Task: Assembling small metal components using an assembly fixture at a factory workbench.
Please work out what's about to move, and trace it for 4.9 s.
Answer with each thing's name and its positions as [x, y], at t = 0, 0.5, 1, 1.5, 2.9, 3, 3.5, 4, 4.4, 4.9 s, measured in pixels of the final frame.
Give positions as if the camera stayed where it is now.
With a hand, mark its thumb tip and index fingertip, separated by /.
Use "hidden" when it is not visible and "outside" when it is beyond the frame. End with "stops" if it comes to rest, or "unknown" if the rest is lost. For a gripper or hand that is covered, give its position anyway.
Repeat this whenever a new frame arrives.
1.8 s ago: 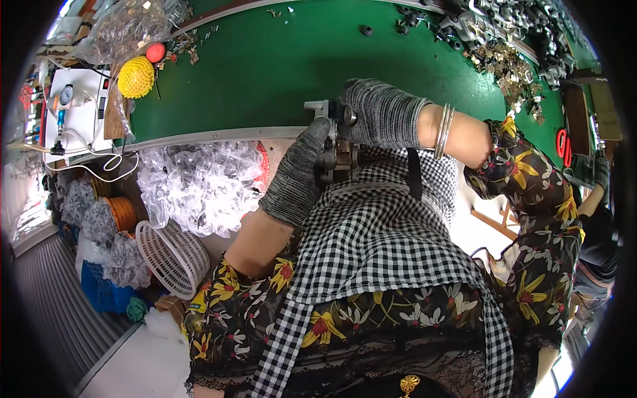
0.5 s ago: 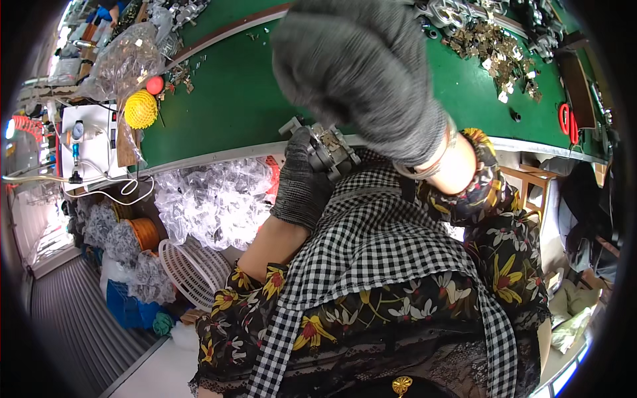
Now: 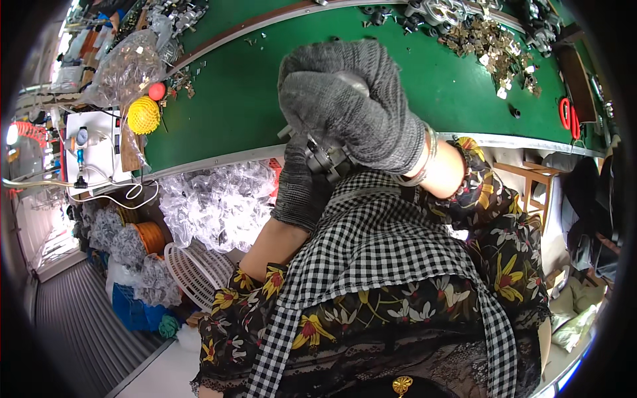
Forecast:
silver brake caliper: hidden hidden hidden hidden hidden hidden hidden hidden outside [358, 87]
small steel hammer: [350, 86] [358, 76] [364, 69] hidden [519, 104] [516, 98] [510, 141] [505, 144] [512, 131] [459, 158]
left hand: [302, 129]/[318, 131] [303, 130]/[321, 133] [297, 132]/[315, 138] [296, 136]/[310, 139] outside outside [502, 1]/outside [541, 37]/[525, 23] outside [281, 49]/[339, 57]
right hand: [309, 119]/[270, 76] [292, 111]/[272, 83] [317, 114]/[301, 84] [325, 110]/[299, 85] [504, 73]/[492, 88] [497, 68]/[486, 83] [495, 117]/[496, 125] [497, 119]/[494, 125] [494, 97]/[503, 106] [400, 72]/[386, 83]

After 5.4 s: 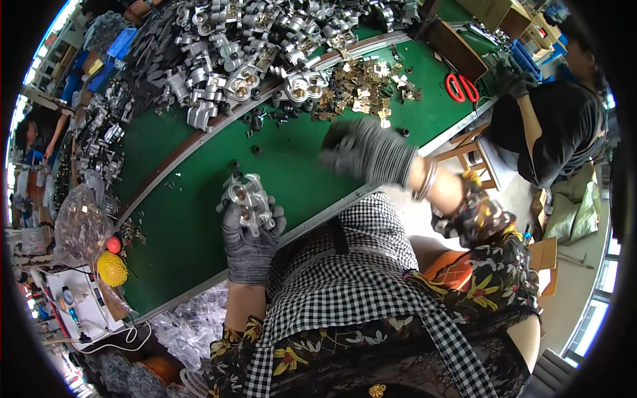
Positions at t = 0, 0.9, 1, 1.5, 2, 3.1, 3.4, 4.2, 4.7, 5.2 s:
silver brake caliper: [249, 201] [247, 219] [243, 219] [220, 220] [232, 212] [256, 244] [260, 262] [260, 264] [263, 262] [266, 263]
small steel hammer: [375, 176] [397, 106] [366, 159] [324, 217] [312, 173] [247, 213] [250, 234] [300, 220] [249, 230] [256, 240]
brass spring clip: hidden hidden [284, 135] [262, 188] [261, 199] [246, 254] [259, 270] [252, 267] [260, 264] [270, 265]
left hand: [229, 203]/[255, 188] [244, 225]/[256, 202] [236, 224]/[255, 198] [190, 229]/[213, 199] [198, 216]/[227, 188] [233, 231]/[254, 221] [232, 252]/[254, 244] [230, 251]/[252, 241] [230, 250]/[251, 242] [242, 247]/[258, 239]
right hand: [327, 155]/[330, 146] [339, 76]/[342, 66] [308, 123]/[314, 115] [303, 208]/[272, 199] [288, 202]/[287, 177] [243, 237]/[241, 226] [250, 248]/[245, 241] [247, 254]/[245, 247] [254, 249]/[249, 243] [265, 248]/[262, 242]

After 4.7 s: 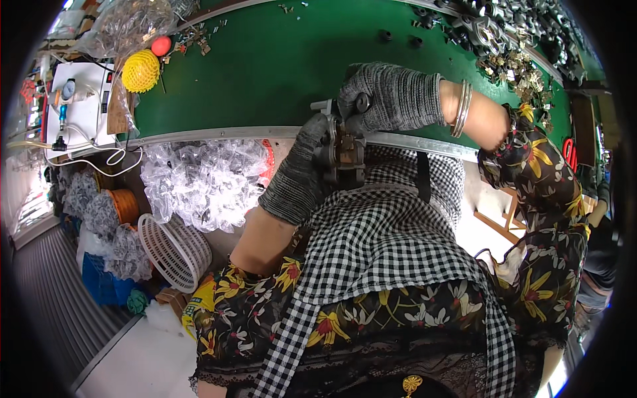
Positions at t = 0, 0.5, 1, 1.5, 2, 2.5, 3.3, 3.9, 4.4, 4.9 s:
silver brake caliper: [341, 147] [341, 151] [353, 143] [352, 139] [342, 144] [354, 129] hidden hidden hidden hidden
small steel hammer: [362, 102] [352, 120] [384, 93] [409, 114] [452, 110] [496, 109] [544, 151] [534, 171] stops
brass spring clip: [346, 147] [348, 155] [359, 141] [359, 138] [348, 139] [361, 126] hidden hidden hidden hidden
left hand: [316, 112]/[340, 119] [330, 117]/[347, 121] [337, 115]/[352, 122] [331, 121]/[346, 122] [321, 125]/[340, 130] [339, 108]/[364, 114] outside [545, 32]/[554, 20] [538, 22]/[547, 10] unknown
right hand: [354, 126]/[349, 116] [359, 134]/[355, 127] [364, 104]/[361, 83] [383, 82]/[379, 39] [396, 103]/[371, 46] [559, 86]/[522, 80] [535, 124]/[526, 131] [527, 150]/[531, 156] [524, 159]/[533, 153] [529, 156]/[528, 157]

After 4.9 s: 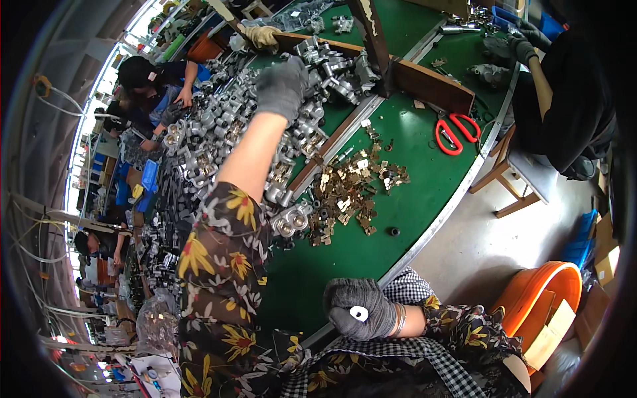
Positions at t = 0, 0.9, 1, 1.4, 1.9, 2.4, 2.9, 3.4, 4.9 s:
silver brake caliper: hidden hidden hidden hidden hidden [255, 209] [283, 328] [279, 306] [279, 306]
small steel hammer: [358, 313] [361, 317] [360, 317] [354, 322] [358, 316] [345, 320] [346, 344] [353, 323] [326, 301]
left hand: [307, 72]/[299, 71] [308, 84]/[307, 73] [303, 81]/[299, 72] [285, 77]/[283, 73] [300, 80]/[299, 71] [255, 234]/[250, 228] [296, 348]/[297, 341] [293, 333]/[280, 330] [293, 325]/[287, 321]
right hand: [331, 321]/[336, 317] [335, 324]/[335, 318] [334, 324]/[335, 319] [329, 328]/[332, 323] [332, 324]/[333, 319] [324, 282]/[333, 291] [293, 322]/[307, 316] [311, 306]/[320, 299] [308, 313]/[316, 308]

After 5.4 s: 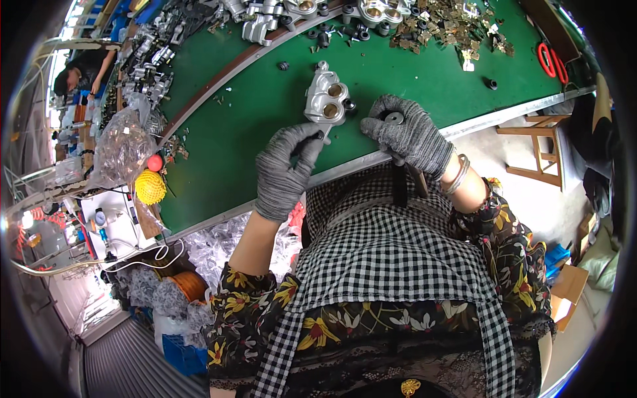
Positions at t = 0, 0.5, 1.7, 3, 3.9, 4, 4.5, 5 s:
silver brake caliper: [326, 99] [326, 100] [329, 89] [311, 156] [312, 166] [309, 167] [306, 169] [304, 170]
small steel hammer: [394, 119] [394, 116] hidden [344, 103] [321, 134] [320, 132] [317, 127] [311, 126]
brass spring clip: hidden hidden [407, 42] [326, 145] [315, 171] [314, 171] [310, 171] [302, 175]
left hand: [319, 143]/[317, 130] [320, 72]/[315, 78] [309, 93]/[302, 89] [275, 148]/[307, 133] [318, 164]/[320, 160] [318, 163]/[321, 159] [310, 162]/[313, 157] [315, 172]/[317, 158]
right hand: [363, 126]/[371, 127] [363, 124]/[371, 124] [421, 50]/[426, 42] [325, 132]/[315, 116] [310, 153]/[303, 146] [309, 153]/[302, 145] [307, 153]/[298, 144] [298, 149]/[290, 140]

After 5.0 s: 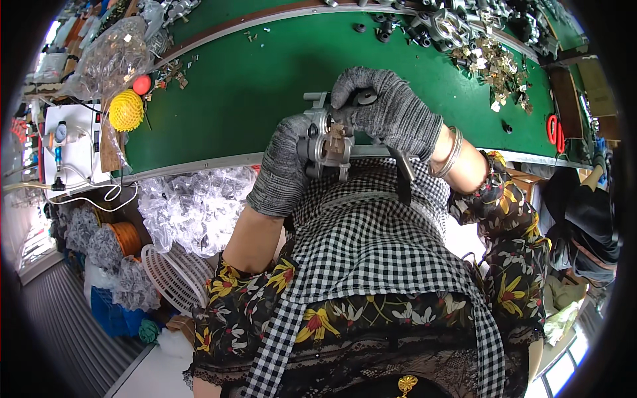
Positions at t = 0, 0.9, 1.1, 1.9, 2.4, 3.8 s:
small steel hammer: [365, 98] [352, 102] [347, 105] [358, 103] [354, 105] [420, 71]
left hand: [334, 146]/[340, 134] [319, 133]/[321, 127] [316, 135]/[322, 132] [317, 131]/[321, 130] [312, 131]/[319, 130] [344, 161]/[307, 126]
right hand: [341, 115]/[337, 102] [330, 123]/[324, 109] [331, 125]/[325, 112] [335, 128]/[331, 115] [334, 123]/[332, 113] [371, 64]/[376, 78]

